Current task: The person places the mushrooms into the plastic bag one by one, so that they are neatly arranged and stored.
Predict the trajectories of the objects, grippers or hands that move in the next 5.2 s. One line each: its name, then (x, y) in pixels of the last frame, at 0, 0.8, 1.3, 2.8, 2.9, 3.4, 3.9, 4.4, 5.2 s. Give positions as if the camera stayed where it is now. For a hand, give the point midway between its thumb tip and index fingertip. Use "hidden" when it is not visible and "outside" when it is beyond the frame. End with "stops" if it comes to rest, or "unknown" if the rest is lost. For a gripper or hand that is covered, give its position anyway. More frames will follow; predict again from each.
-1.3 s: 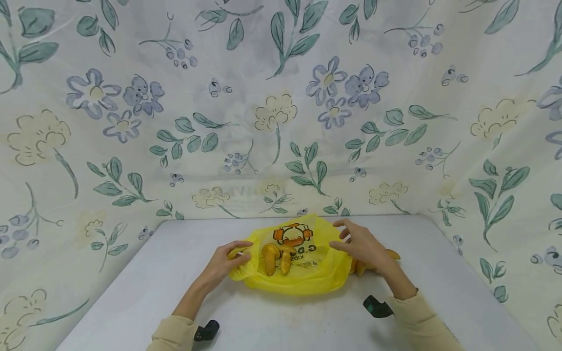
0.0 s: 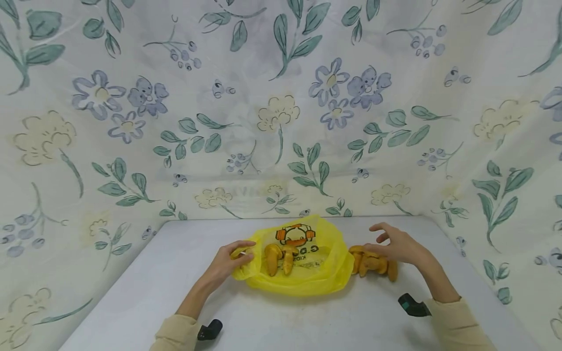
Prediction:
orange-brown mushroom: (393, 268) (393, 268) (393, 268) (397, 265) (396, 265) (397, 258) (396, 253) (395, 250) (386, 244)
right hand: (352, 238) (370, 247) (370, 256) (374, 261) (375, 261) (375, 255) (374, 250) (372, 246) (365, 240)

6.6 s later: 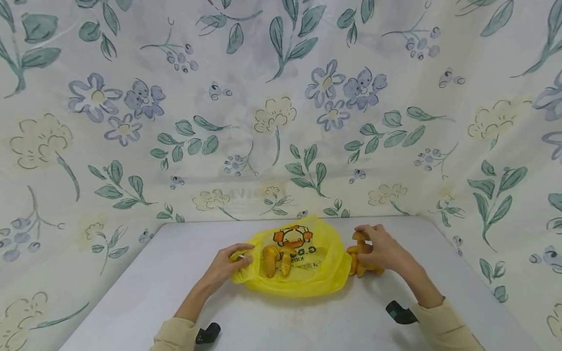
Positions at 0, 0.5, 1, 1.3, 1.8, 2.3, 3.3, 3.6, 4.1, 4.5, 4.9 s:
orange-brown mushroom: (361, 246) (353, 243) (339, 238) (332, 241) (324, 241) (315, 240) (309, 247) (305, 251) (302, 256) stops
right hand: (342, 243) (333, 241) (320, 235) (313, 237) (305, 237) (297, 235) (291, 242) (286, 246) (283, 250) stops

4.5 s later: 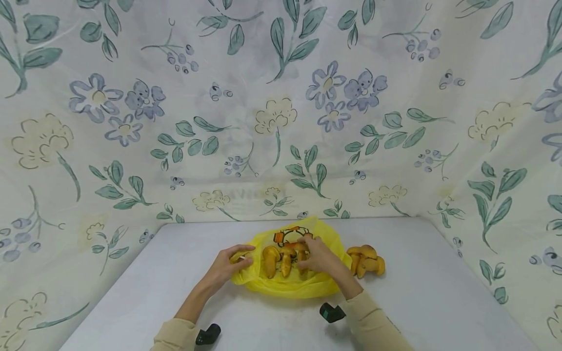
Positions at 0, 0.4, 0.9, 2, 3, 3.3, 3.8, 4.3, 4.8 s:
right hand: (282, 252) (282, 252) (282, 253) (282, 252) (282, 246) (282, 245) (290, 248) (300, 246) (313, 242)

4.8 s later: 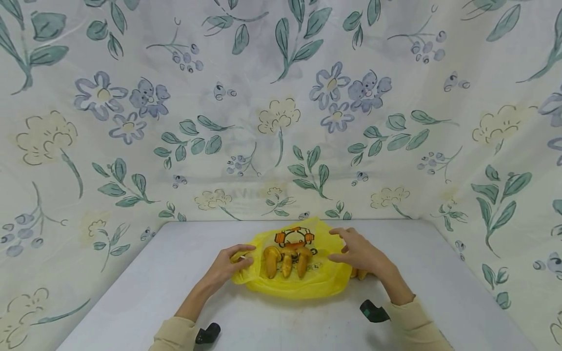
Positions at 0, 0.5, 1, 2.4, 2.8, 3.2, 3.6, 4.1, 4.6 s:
right hand: (314, 243) (326, 243) (331, 244) (343, 240) (347, 247) (347, 250) stops

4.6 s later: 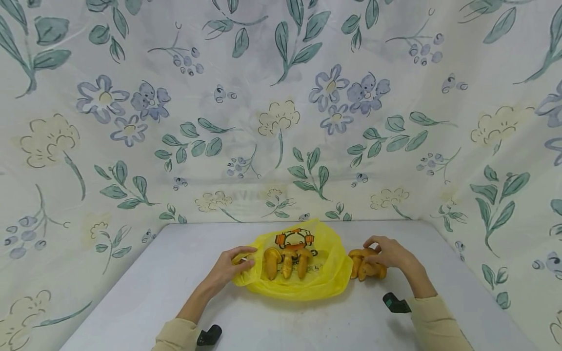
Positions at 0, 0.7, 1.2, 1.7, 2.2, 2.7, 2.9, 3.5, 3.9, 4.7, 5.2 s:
orange-brown mushroom: (366, 261) (365, 258) (364, 255) (365, 254) (365, 254) (365, 252) (365, 252) (364, 249) (363, 248) stops
right hand: (349, 253) (349, 251) (347, 247) (347, 247) (348, 245) (346, 244) (346, 244) (346, 239) (345, 238) (342, 238) (340, 237)

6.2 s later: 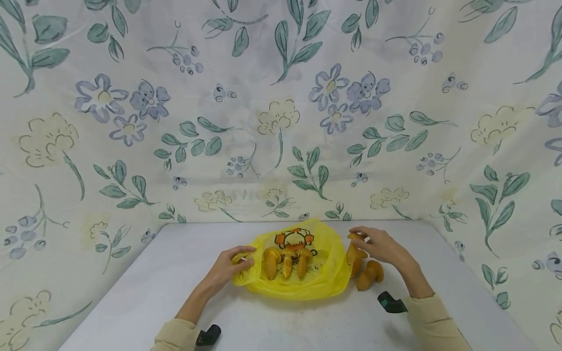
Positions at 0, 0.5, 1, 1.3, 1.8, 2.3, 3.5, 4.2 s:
orange-brown mushroom: (353, 248) (349, 249) (347, 247) (347, 247) (344, 246) (343, 246) (335, 243) (330, 242)
right hand: (335, 237) (333, 236) (331, 235) (330, 235) (328, 234) (327, 234) (319, 230) (314, 230)

